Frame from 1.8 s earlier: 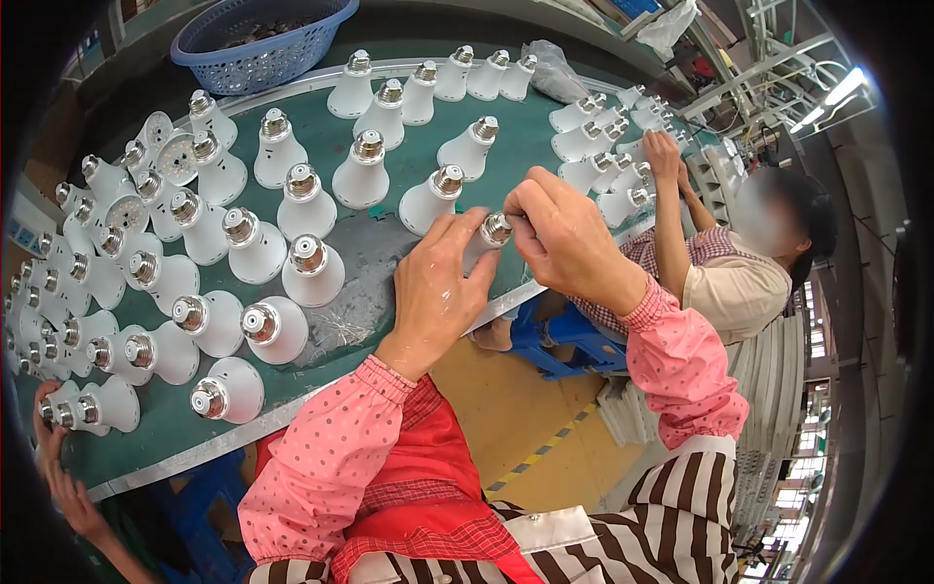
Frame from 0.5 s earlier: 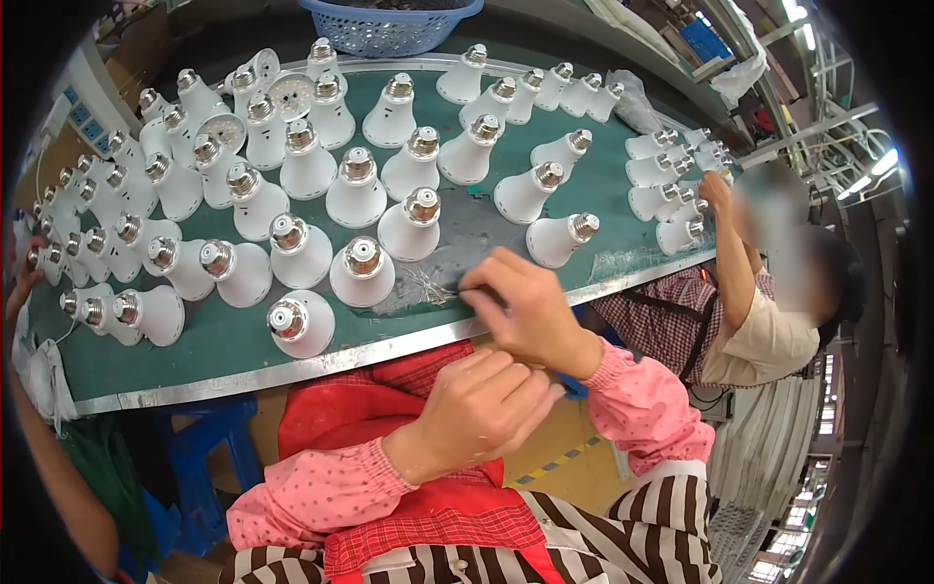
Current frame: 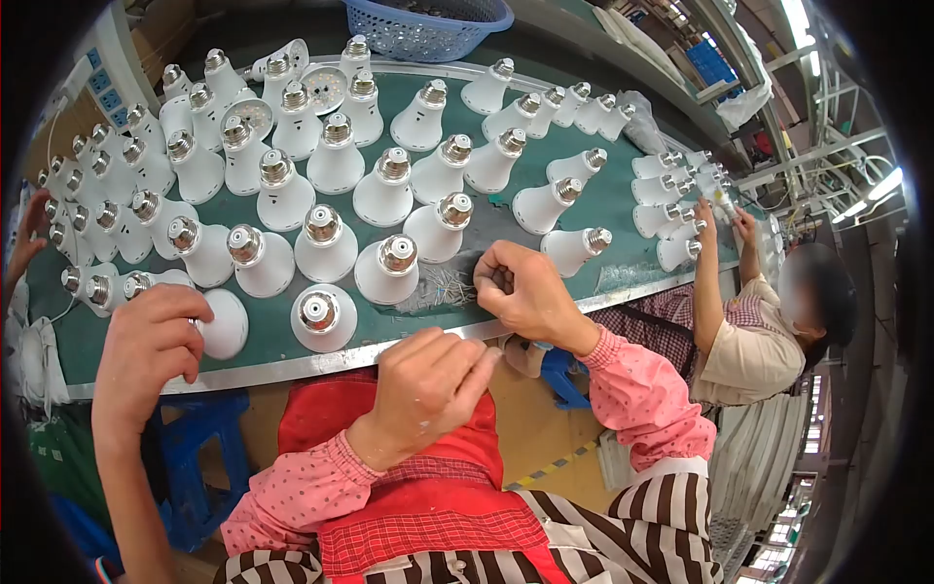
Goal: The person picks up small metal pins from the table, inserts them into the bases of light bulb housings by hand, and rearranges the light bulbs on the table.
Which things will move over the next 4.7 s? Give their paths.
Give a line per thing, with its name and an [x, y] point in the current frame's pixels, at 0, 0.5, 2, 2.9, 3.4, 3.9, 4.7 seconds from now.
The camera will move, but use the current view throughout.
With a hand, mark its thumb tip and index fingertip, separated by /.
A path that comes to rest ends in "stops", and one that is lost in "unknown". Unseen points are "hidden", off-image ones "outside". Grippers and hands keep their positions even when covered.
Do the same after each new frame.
small metal pin: hidden hidden hidden [519, 284] [515, 297] [534, 300] [549, 316]
left hand: [487, 358]/[475, 362] [479, 333]/[476, 330] [449, 317]/[471, 300] [495, 299]/[512, 270] [505, 308]/[501, 298] [528, 311]/[525, 311] [535, 328]/[538, 325]
right hand: [481, 288]/[485, 279] [478, 262]/[483, 251] [544, 288]/[549, 282] [528, 294]/[535, 283] [530, 303]/[535, 300] [549, 306]/[554, 298] [559, 325]/[567, 319]

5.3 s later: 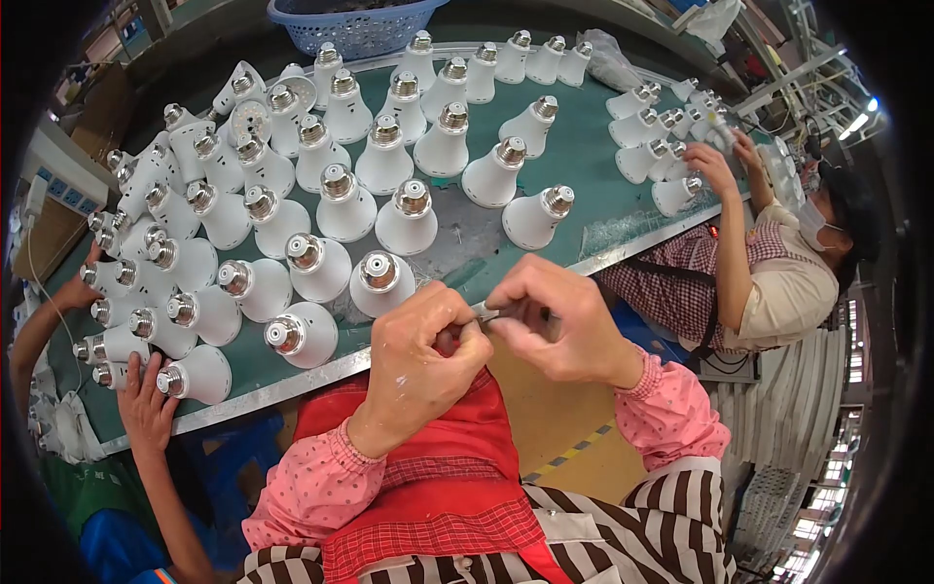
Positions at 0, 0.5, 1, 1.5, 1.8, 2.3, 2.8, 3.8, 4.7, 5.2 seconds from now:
small metal pin: [485, 317] [480, 324] [475, 330] [468, 333] [464, 335] [457, 327] [445, 350] [379, 257] [382, 255] [375, 265]
left hand: [468, 328]/[460, 330] [460, 333]/[454, 337] [464, 342]/[457, 345] [442, 339]/[431, 341] [456, 346]/[444, 350] [444, 342]/[444, 348] [439, 366]/[437, 370] [391, 300]/[354, 243] [392, 298]/[359, 249] [393, 299]/[362, 249]
right hand: [502, 317]/[506, 308] [512, 311]/[507, 307] [490, 332]/[493, 324] [504, 341]/[504, 328] [477, 341]/[482, 332] [476, 336]/[464, 314] [465, 351]/[461, 346] [399, 263]/[390, 250] [398, 272]/[402, 254] [379, 264]/[398, 251]

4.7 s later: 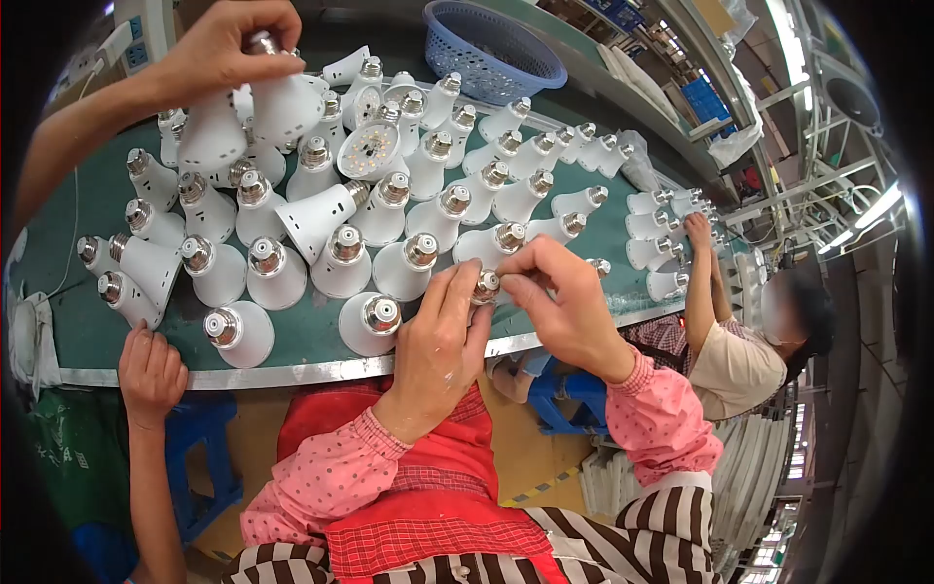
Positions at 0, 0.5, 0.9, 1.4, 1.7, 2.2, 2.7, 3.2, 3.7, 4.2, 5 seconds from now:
white bulb housing with metal base: [477, 292] [478, 293] [477, 293] [481, 293] [533, 310] [591, 283] [582, 279] stops
small metal pin: hidden hidden hidden hidden hidden hidden hidden [520, 305] [511, 313] [506, 336] [519, 349]
left hand: [481, 310]/[475, 262] [480, 311]/[476, 263] [479, 311]/[475, 263] [481, 305]/[480, 259] [532, 319]/[536, 275] [578, 314]/[584, 277] [509, 360]/[520, 338] [503, 319]/[505, 313] [500, 320]/[499, 318] [496, 346]/[493, 349] [508, 359]/[503, 362]
right hand: [505, 289]/[512, 276] [499, 279]/[511, 274] [496, 269]/[502, 271] [511, 262]/[510, 267] [556, 303]/[558, 288] [617, 289]/[619, 280] [519, 279]/[521, 272] [530, 318]/[537, 304] [521, 320]/[531, 312] [519, 337]/[520, 330] [529, 356]/[534, 346]

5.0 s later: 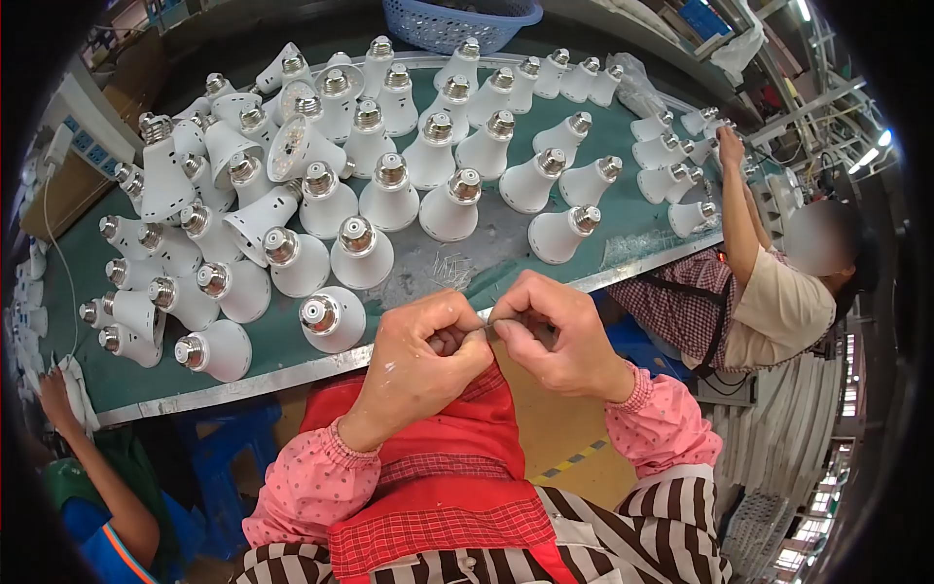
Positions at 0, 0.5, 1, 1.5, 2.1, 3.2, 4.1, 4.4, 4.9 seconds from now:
small metal pin: [487, 326] [505, 300] [500, 304] [495, 291] [469, 167] [459, 173] [464, 173] stops
left hand: [476, 338]/[469, 343] [489, 309]/[493, 312] [490, 313]/[490, 322] [491, 305]/[489, 313] [467, 211]/[452, 167] stops
right hand: [502, 331]/[506, 319] [522, 304]/[517, 285] [512, 308]/[517, 298] [509, 293]/[509, 285] [483, 179]/[485, 164] [484, 178]/[472, 163] [464, 165]/[474, 168] stops

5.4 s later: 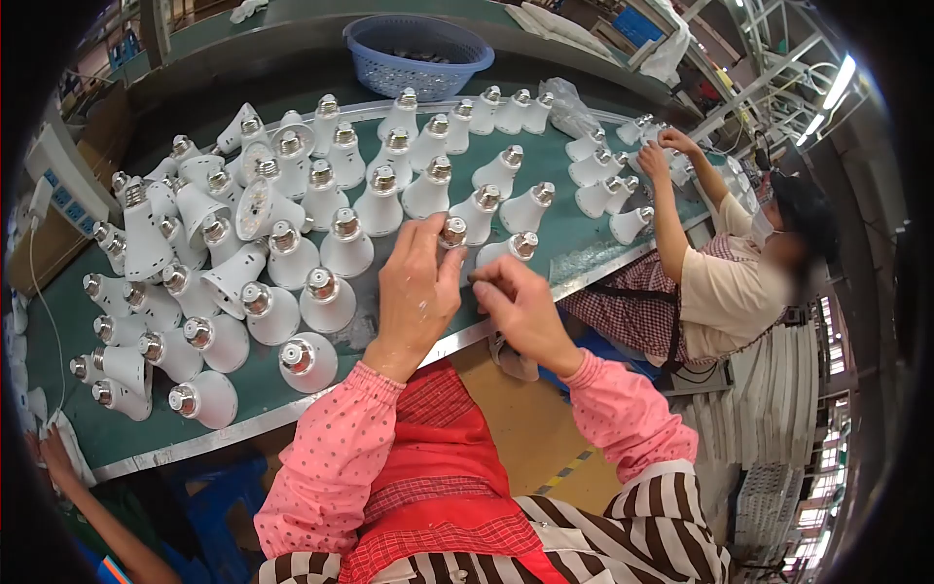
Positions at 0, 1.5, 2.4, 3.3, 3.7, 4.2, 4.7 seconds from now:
left hand: [458, 252]/[446, 220] [414, 319]/[409, 308] [398, 320]/[394, 302] [407, 350]/[404, 357] [407, 360]/[400, 367] [415, 358]/[409, 367] [419, 359]/[418, 366]
right hand: [480, 284]/[478, 281] [433, 299]/[435, 300] [429, 311]/[424, 299] [436, 337]/[433, 329] [450, 356]/[450, 344] [434, 354]/[436, 347] [438, 353]/[437, 345]

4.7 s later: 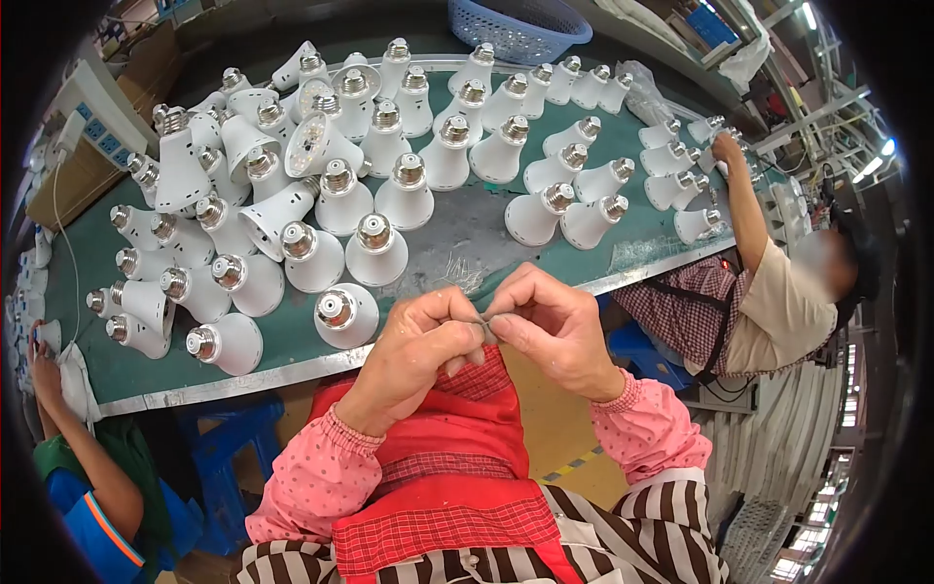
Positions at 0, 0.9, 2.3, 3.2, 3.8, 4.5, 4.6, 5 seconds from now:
white bulb housing with metal base: [344, 314] [344, 314] [357, 313] [355, 308] [352, 311] [498, 193] [495, 195] [487, 201]
small metal pin: [485, 321] [420, 311] [318, 299] [315, 303] hidden hidden hidden hidden
left hand: [473, 329]/[471, 337] [382, 370]/[364, 339] [351, 328]/[315, 288] [348, 330]/[312, 291] [355, 331]/[321, 287] [515, 206]/[497, 170] [507, 206]/[491, 164] [435, 327]/[436, 298]
right hand: [495, 326]/[495, 317] [439, 316]/[433, 310] [356, 317]/[333, 295] [315, 306]/[327, 290] [341, 296]/[339, 279] [523, 259]/[516, 245] [527, 252]/[518, 238] [500, 274]/[492, 262]

